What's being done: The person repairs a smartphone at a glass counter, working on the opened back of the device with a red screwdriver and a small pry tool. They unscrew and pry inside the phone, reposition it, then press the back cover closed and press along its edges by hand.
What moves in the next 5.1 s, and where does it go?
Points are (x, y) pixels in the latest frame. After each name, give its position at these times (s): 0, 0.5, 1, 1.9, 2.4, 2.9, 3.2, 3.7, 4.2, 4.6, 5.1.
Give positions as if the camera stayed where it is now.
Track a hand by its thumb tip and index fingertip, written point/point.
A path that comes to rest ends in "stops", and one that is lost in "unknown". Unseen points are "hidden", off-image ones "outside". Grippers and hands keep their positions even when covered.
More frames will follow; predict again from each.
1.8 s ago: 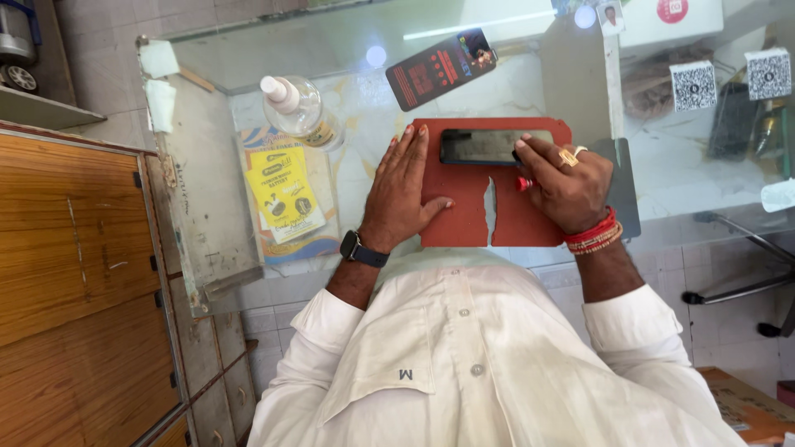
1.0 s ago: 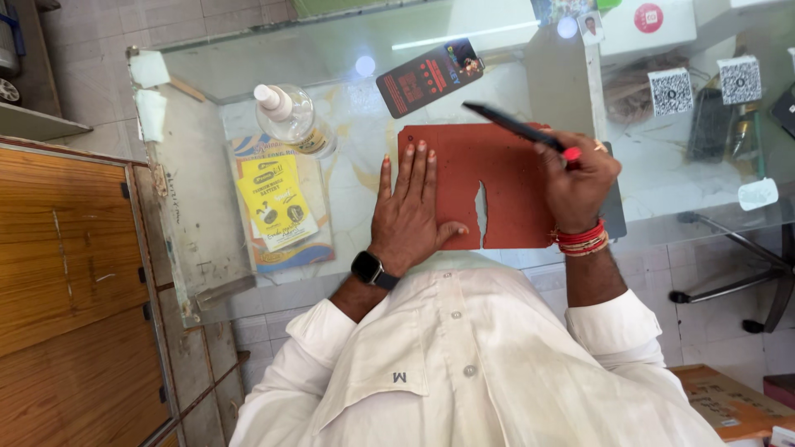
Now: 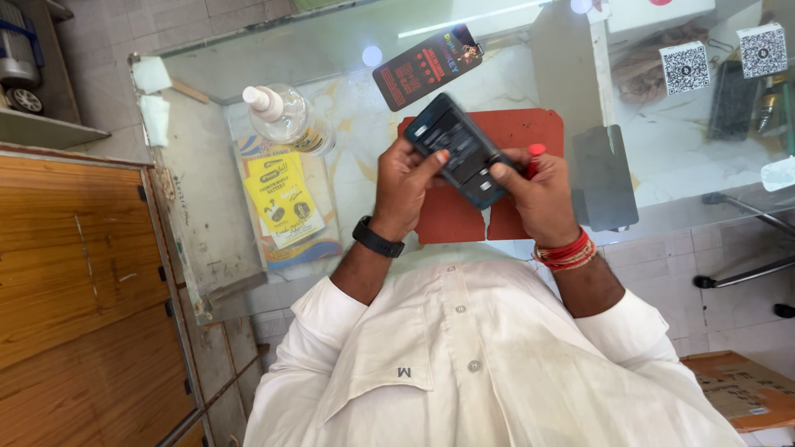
dark blue smartphone with exposed back: (460, 150) (434, 186) (423, 196) (419, 192) (423, 178) (444, 149) (460, 146) (468, 176) (437, 141) stops
red screwdriver: (534, 161) (519, 175) (465, 205) (487, 192) (523, 200) (552, 195) (547, 167) (557, 139) (458, 211) (452, 216) (442, 230)
left hand: (441, 150)/(439, 137) (419, 182)/(414, 170) (407, 192)/(401, 178) (402, 188)/(397, 172) (403, 178)/(396, 165) (422, 162)/(409, 150) (429, 164)/(422, 134) (434, 148)/(483, 173) (410, 125)/(458, 137) (420, 126)/(451, 122) (413, 136)/(445, 135)
right hand: (496, 168)/(490, 160) (515, 177)/(516, 171) (459, 187)/(445, 148) (490, 178)/(477, 136) (519, 190)/(509, 147) (544, 165)/(532, 139) (513, 162)/(505, 153) (516, 136)/(506, 135) (447, 201)/(447, 196) (446, 201)/(445, 193) (437, 223)/(452, 210)

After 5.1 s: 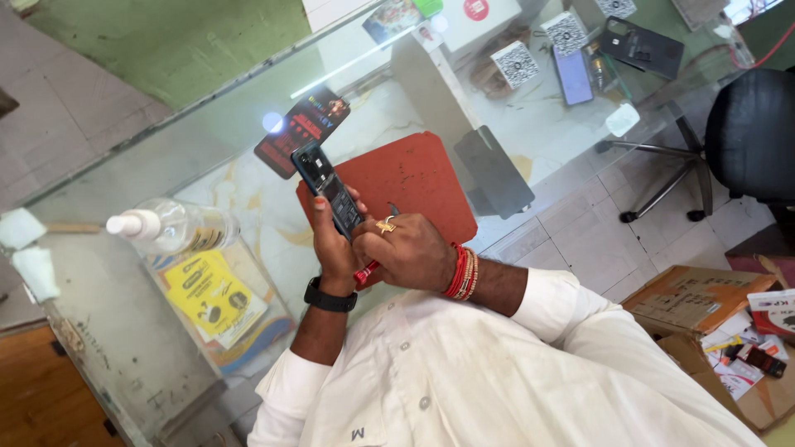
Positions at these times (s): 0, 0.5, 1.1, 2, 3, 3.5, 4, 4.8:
dark blue smartphone with exposed back: (330, 191) (331, 192) (329, 194) (329, 191) (325, 196) (325, 200) (338, 203) (369, 204)
red screwdriver: (366, 272) (368, 257) (419, 191) (391, 233) (410, 189) (428, 167) (470, 110) (476, 122)
left hand: (311, 195)/(342, 183) (321, 197)/(332, 177) (343, 197)/(345, 167) (361, 212)/(348, 168) (339, 199)/(338, 174) (285, 198)/(336, 170) (335, 209)/(334, 162) (382, 219)/(351, 173)
right hand: (361, 267)/(367, 251) (365, 257)/(372, 241) (422, 190)/(420, 177) (384, 223)/(389, 216) (405, 189)/(413, 174) (424, 167)/(426, 154) (473, 117)/(469, 107) (387, 209)/(389, 196)

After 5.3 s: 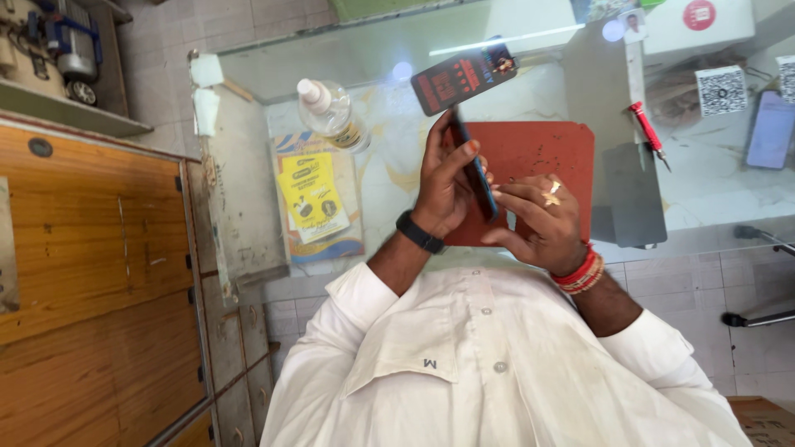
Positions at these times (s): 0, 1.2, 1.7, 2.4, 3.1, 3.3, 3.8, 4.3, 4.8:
dark blue smartphone with exposed back: (475, 164) (486, 183) (487, 182) (489, 181) (485, 197) (486, 207) (485, 215) (482, 215) (476, 215)
left hand: (472, 145)/(459, 108) (509, 156)/(498, 128) (511, 156)/(498, 129) (514, 153)/(500, 127) (502, 164)/(508, 141) (511, 175)/(518, 148) (516, 186)/(523, 165) (512, 192)/(528, 176) (503, 192)/(519, 177)
right hand: (482, 230)/(501, 193) (484, 223)/(515, 222) (477, 238)/(508, 230) (478, 237)/(503, 240) (504, 204)/(515, 208) (515, 190)/(521, 200) (502, 201)/(532, 201) (510, 196)/(537, 196) (502, 209)/(544, 201)

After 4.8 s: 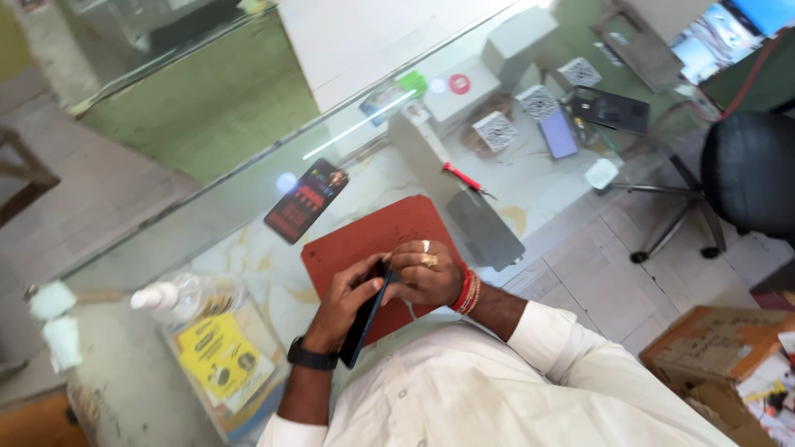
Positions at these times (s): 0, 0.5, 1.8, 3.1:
left hand: (379, 280)/(389, 258) (377, 287)/(386, 262) (385, 297)/(395, 268) (396, 321)/(379, 236)
right hand: (382, 298)/(408, 276) (385, 310)/(407, 275) (386, 317)/(414, 275) (386, 300)/(419, 274)

